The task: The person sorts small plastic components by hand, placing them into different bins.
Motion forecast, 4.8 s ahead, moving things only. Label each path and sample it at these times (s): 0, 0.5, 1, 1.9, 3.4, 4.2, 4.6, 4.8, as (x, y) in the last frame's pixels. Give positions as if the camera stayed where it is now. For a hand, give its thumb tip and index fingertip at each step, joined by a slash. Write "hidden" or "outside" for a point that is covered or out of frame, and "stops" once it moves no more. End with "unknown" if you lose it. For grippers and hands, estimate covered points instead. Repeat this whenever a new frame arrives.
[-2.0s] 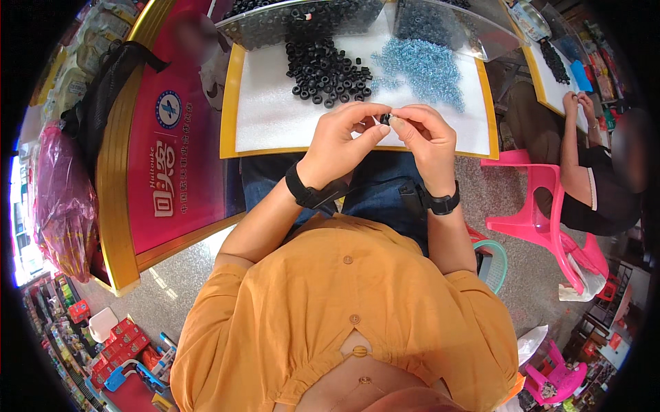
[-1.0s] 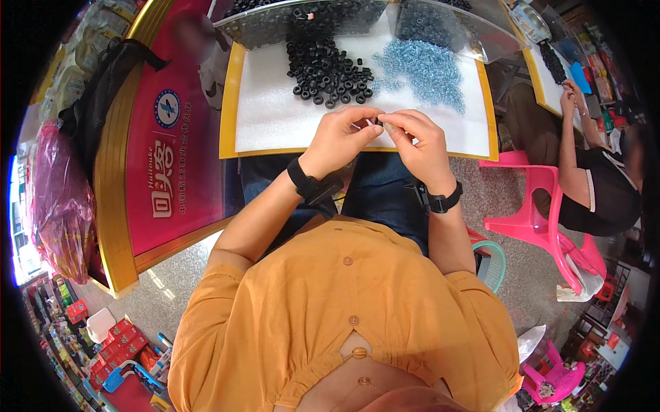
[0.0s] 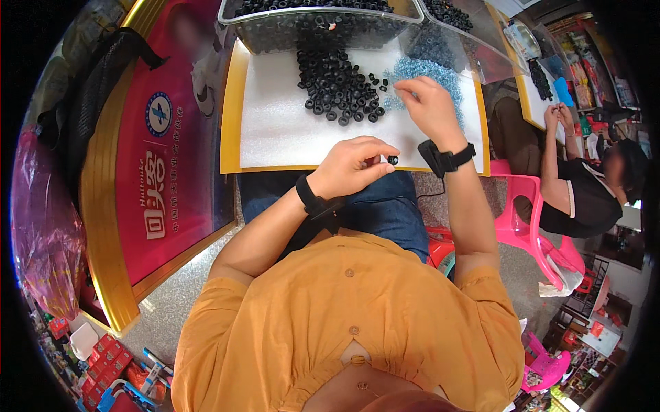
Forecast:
black plastic wheel: (393, 160) (392, 163) (392, 163) (383, 144) (404, 170) (388, 162) (384, 159) (386, 154)
left hand: (389, 170)/(396, 155) (388, 171)/(395, 156) (388, 171)/(395, 158) (384, 156)/(387, 140) (401, 182)/(407, 160) (383, 171)/(396, 153) (382, 166)/(390, 150) (384, 159)/(390, 145)
right hand: (401, 94)/(395, 88) (418, 136)/(409, 131) (400, 129)/(396, 121) (408, 124)/(403, 117) (413, 174)/(413, 164) (403, 154)/(385, 168) (394, 154)/(381, 157) (398, 146)/(388, 150)

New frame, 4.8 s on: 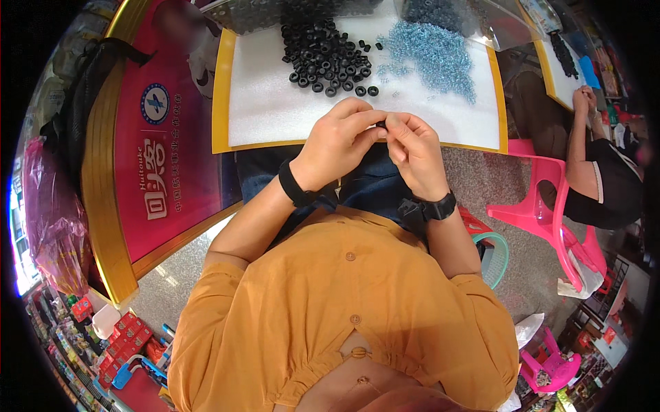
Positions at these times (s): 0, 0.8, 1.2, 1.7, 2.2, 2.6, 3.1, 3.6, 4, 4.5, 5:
black plastic wheel: (381, 126) (372, 113) (365, 108) (378, 120) (390, 130) (389, 131) (370, 109) (379, 120) (386, 130) (389, 132) (393, 140)
small black plastic plug: hidden hidden (396, 112) (396, 112) (396, 112) (396, 112) (396, 113) (401, 119) (398, 126) (399, 133) (401, 141)
left hand: (379, 131)/(384, 115) (370, 122)/(376, 104) (365, 117)/(372, 99) (378, 129)/(384, 112) (390, 140)/(394, 123) (390, 140)/(395, 122) (370, 118)/(374, 101) (380, 132)/(383, 111) (380, 140)/(389, 117) (383, 143)/(392, 121) (387, 149)/(399, 128)
right hand: (393, 116)/(383, 121) (396, 106)/(394, 112) (414, 103)/(413, 93) (429, 133)/(428, 125) (409, 132)/(408, 126) (399, 137)/(400, 126) (404, 117)/(399, 103) (407, 121)/(402, 111) (401, 132)/(399, 119) (399, 138)/(400, 125) (413, 137)/(393, 125)

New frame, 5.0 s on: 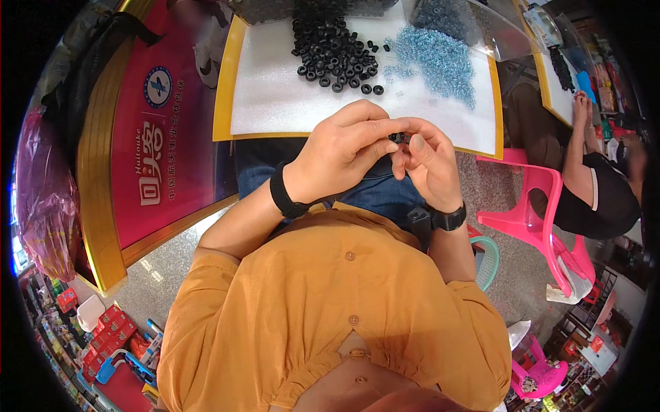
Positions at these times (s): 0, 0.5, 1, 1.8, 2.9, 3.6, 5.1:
black plastic wheel: (397, 137) (393, 140) (393, 139) (395, 136) (401, 108) hidden hidden
left hand: (391, 145)/(405, 125) (386, 148)/(403, 128) (394, 150)/(406, 129) (397, 149)/(400, 122) (384, 133)/(388, 106) (377, 123)/(382, 114) (378, 121)/(380, 114)
right hand: (417, 135)/(398, 123) (408, 136)/(382, 129) (410, 135)/(380, 129) (415, 130)/(404, 117) (416, 102)/(403, 100) (387, 35)/(382, 27) (415, 105)/(418, 106)

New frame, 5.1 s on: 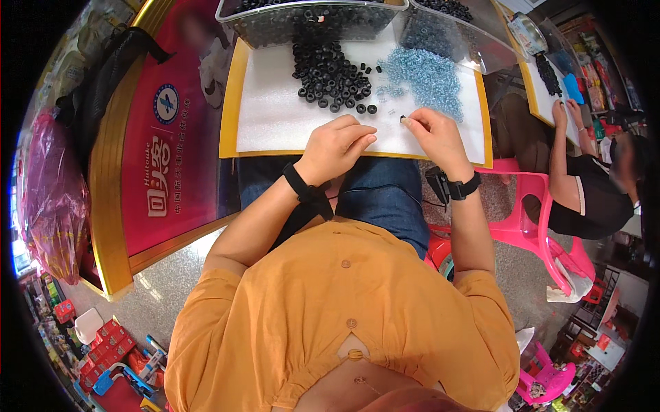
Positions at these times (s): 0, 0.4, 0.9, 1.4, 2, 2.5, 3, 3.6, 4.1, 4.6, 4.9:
black plastic wheel: (371, 109) (373, 110) (390, 116) (390, 115) (382, 137) (377, 133) (372, 128) stops
left hand: (373, 138)/(374, 132) (370, 134)/(371, 126) (366, 122)/(367, 112) (367, 125)/(369, 117) (379, 132)/(389, 132) (377, 139)/(383, 134) (375, 137)/(375, 122) stops
right hand: (407, 122)/(410, 122) (376, 113)/(373, 104) (386, 133)/(385, 128) (388, 121)/(396, 113) (378, 146)/(384, 129) (408, 131)/(405, 121) (413, 120)/(412, 115) (377, 133)/(376, 129) (383, 132)/(380, 130) (404, 123)/(403, 117) (400, 113)/(403, 111)

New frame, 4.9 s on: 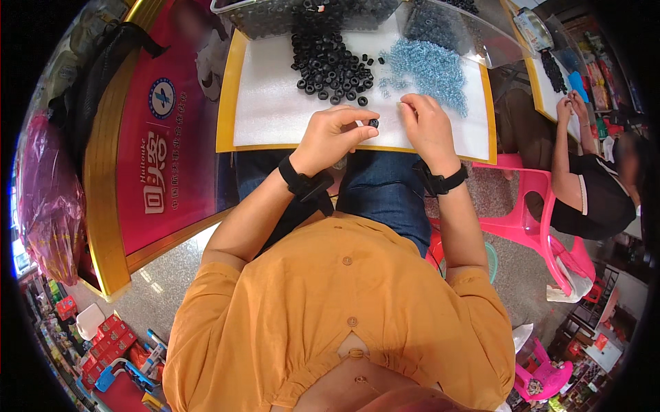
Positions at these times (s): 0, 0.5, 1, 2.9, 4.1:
black plastic wheel: (373, 124) (372, 120) (379, 127) (386, 151) hidden
small black plastic plug: (401, 111) (402, 113) (393, 127) hidden hidden
left hand: (374, 133)/(377, 118) (373, 130)/(376, 116) (379, 138)/(380, 119) (385, 163)/(395, 140) (374, 137)/(376, 130)
right hand: (402, 106)/(405, 103) (410, 110)/(400, 111) (402, 123)/(396, 124) (399, 142)/(382, 146) (371, 97)/(369, 92)

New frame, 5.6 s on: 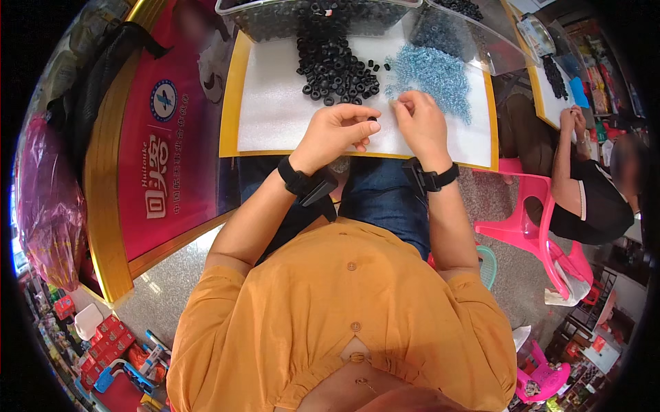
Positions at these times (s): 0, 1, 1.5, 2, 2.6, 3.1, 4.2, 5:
black plastic wheel: (372, 121) (376, 129) (375, 127) (374, 126) (377, 130) (377, 131) (384, 151) hidden
small black plastic plug: (370, 63) (370, 63) (370, 63) (376, 90) (382, 128) (384, 131) hidden hidden
left hand: (377, 127)/(379, 117) (376, 132)/(379, 125) (376, 134)/(380, 124) (376, 135)/(381, 122) (379, 138)/(382, 122) (378, 140)/(380, 123) (381, 160)/(388, 142) (384, 159)/(388, 131)
right hand: (396, 104)/(404, 101) (382, 136)/(377, 123) (382, 60)/(379, 58) (379, 65)/(376, 59) (386, 128)/(384, 121) (388, 127)/(382, 130) (396, 147)/(376, 149) (451, 15)/outside

